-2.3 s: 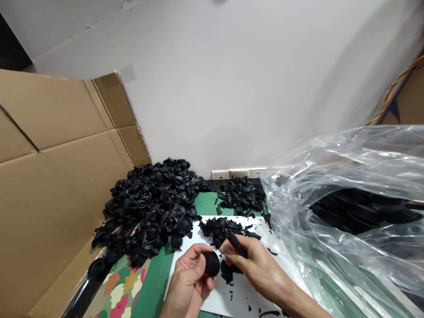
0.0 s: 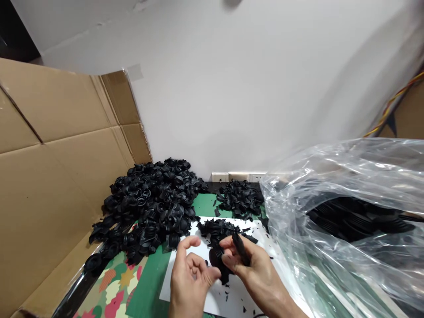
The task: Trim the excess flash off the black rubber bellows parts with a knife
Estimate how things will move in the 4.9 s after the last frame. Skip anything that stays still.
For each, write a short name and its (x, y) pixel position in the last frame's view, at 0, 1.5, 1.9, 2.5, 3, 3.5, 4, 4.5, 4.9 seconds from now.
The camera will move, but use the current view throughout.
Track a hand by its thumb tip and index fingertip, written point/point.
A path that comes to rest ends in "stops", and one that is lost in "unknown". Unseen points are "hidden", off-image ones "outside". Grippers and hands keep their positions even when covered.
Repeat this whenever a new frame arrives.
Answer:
black rubber bellows part: (217, 257) (204, 262) (210, 270) (210, 268) (199, 266) (194, 266) (191, 267) (189, 262) (192, 259)
black-handled trimming knife: (240, 249) (242, 255) (229, 259) (250, 235) (251, 237) (244, 241) (240, 245) (247, 240) (257, 238)
left hand: (220, 263)/(202, 242) (208, 257)/(205, 252) (217, 275)/(214, 261) (209, 269)/(210, 259) (195, 269)/(198, 255) (189, 268)/(192, 255) (187, 270)/(192, 258) (184, 260)/(192, 253) (188, 258)/(195, 252)
right hand: (223, 253)/(222, 249) (215, 254)/(218, 255) (215, 280)/(221, 285) (240, 233)/(245, 245) (240, 238)/(243, 250) (231, 239)/(237, 255) (227, 246)/(232, 261) (232, 238)/(228, 252) (226, 238)/(224, 251)

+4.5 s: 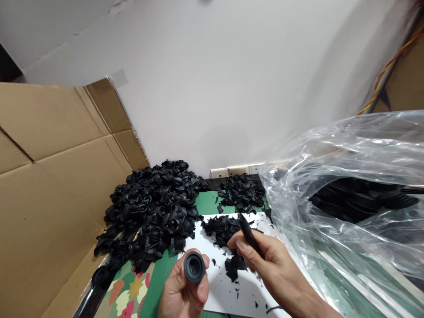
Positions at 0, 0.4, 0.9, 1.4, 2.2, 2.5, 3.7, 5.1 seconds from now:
black rubber bellows part: (194, 267) (197, 263) (198, 264) (198, 264) (198, 264) (199, 264) (200, 257) (205, 266)
black-handled trimming knife: (250, 237) (258, 235) (237, 261) (234, 265) (229, 265) (236, 247) (265, 240) (261, 233)
left hand: (188, 265)/(196, 257) (192, 263)/(199, 255) (189, 263)/(196, 255) (193, 266)/(201, 261) (197, 266)/(200, 264) (194, 263)/(202, 265) (194, 251)/(202, 257) (202, 262)/(206, 257)
right hand: (234, 237)/(232, 251) (225, 239)/(226, 252) (207, 267)/(207, 264) (204, 268)/(204, 266) (204, 267)/(201, 268) (206, 261)/(209, 262) (246, 241)/(238, 249) (244, 233)/(240, 248)

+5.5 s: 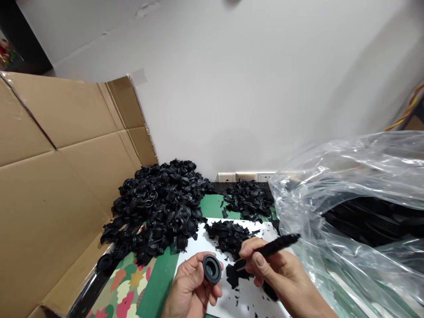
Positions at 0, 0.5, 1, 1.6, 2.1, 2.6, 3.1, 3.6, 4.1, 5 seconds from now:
black rubber bellows part: (211, 269) (223, 276) (221, 273) (225, 273) (221, 270) (220, 270) (220, 273) (223, 277) stops
black-handled trimming knife: (270, 248) (240, 249) (248, 249) (245, 258) (247, 256) (245, 256) (244, 257) (268, 262) (271, 264) (260, 254)
left hand: (207, 264)/(212, 258) (220, 273)/(223, 264) (220, 267)/(221, 260) (233, 288)/(228, 264) (226, 277)/(217, 261) (223, 274)/(216, 258) (222, 278)/(220, 267) (221, 282)/(223, 271) (226, 283)/(229, 276) (220, 282)/(224, 274)
right hand: (250, 251)/(242, 257) (228, 263)/(232, 272) (233, 266)/(233, 269) (227, 271)/(234, 283) (229, 269)/(238, 280) (226, 268)/(234, 282) (225, 271)/(233, 285) (239, 265)/(240, 262) (238, 271)/(238, 266) (238, 261)/(239, 271)

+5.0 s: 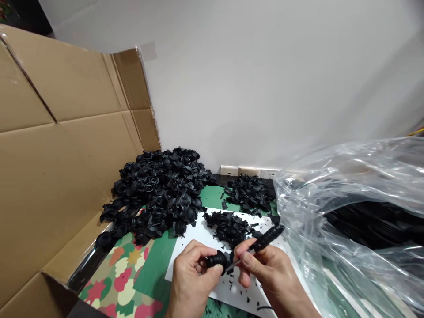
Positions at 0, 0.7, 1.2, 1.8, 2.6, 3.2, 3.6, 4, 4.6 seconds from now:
black rubber bellows part: (219, 261) (219, 264) (219, 259) (214, 249) (222, 253) (220, 253) (220, 253) (205, 248) (220, 257)
black-handled trimming knife: (261, 243) (264, 253) (260, 242) (245, 246) (252, 244) (251, 242) (249, 240) (264, 232) (314, 240)
left hand: (216, 265)/(220, 259) (221, 268)/(226, 263) (216, 261)/(221, 255) (210, 237)/(211, 245) (229, 265)/(222, 246) (221, 260)/(216, 244) (223, 264)/(215, 245) (205, 245)/(210, 238) (218, 250)/(224, 248)
right hand: (238, 248)/(237, 257) (235, 258)/(236, 257) (236, 253)/(237, 263) (226, 258)/(223, 255) (229, 254)/(231, 263) (229, 248)/(236, 265) (229, 247)/(234, 264) (246, 230)/(237, 246) (291, 241)/(269, 256)

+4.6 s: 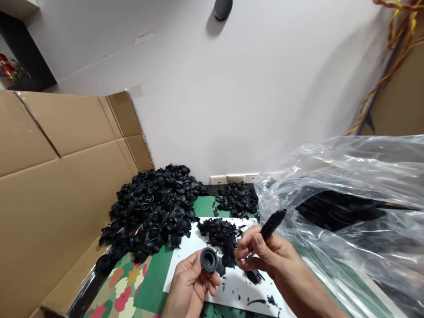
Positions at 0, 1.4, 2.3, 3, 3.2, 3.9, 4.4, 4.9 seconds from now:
black rubber bellows part: (210, 260) (232, 262) (226, 263) (228, 263) (227, 265) (229, 265) (227, 262) (227, 261)
black-handled trimming knife: (268, 229) (247, 253) (242, 253) (245, 252) (246, 250) (248, 249) (250, 248) (243, 255)
left hand: (207, 253)/(213, 252) (228, 250)/(235, 252) (227, 266)/(226, 253) (227, 265)/(228, 254) (228, 268)/(230, 253) (229, 267)/(229, 255) (229, 258)/(224, 256) (230, 254)/(227, 254)
right hand: (250, 231)/(242, 249) (239, 255)/(245, 270) (232, 258)/(236, 271) (234, 258)/(238, 268) (233, 256)/(236, 267) (234, 254)/(239, 267) (234, 253)/(239, 262) (233, 261)/(239, 273)

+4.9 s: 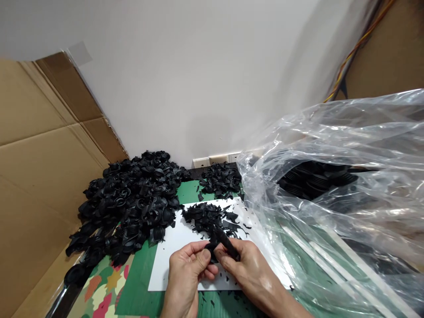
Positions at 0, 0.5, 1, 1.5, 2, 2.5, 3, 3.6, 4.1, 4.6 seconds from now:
black rubber bellows part: (212, 254) (212, 260) (214, 256) (213, 258) (214, 255) (208, 254) (159, 255) (173, 236) hidden hidden
black-handled trimming knife: (227, 245) (219, 251) (231, 241) (231, 242) (214, 262) (250, 227) (246, 237) (252, 232) (305, 173) (303, 186)
left hand: (214, 247)/(211, 245) (221, 257)/(215, 254) (211, 249)/(212, 249) (211, 250)/(212, 250) (222, 259)/(217, 251) (206, 247)/(207, 248) (163, 262)/(165, 256) (177, 236)/(170, 228) (228, 220)/(227, 225) (243, 266)/(254, 266)
right hand: (218, 252)/(224, 264) (227, 263)/(223, 266) (222, 252)/(227, 263) (219, 257)/(222, 269) (232, 270)/(223, 269) (231, 235)/(236, 244) (226, 240)/(235, 256) (231, 236)/(228, 227) (303, 180)/(292, 164) (294, 186)/(284, 178)

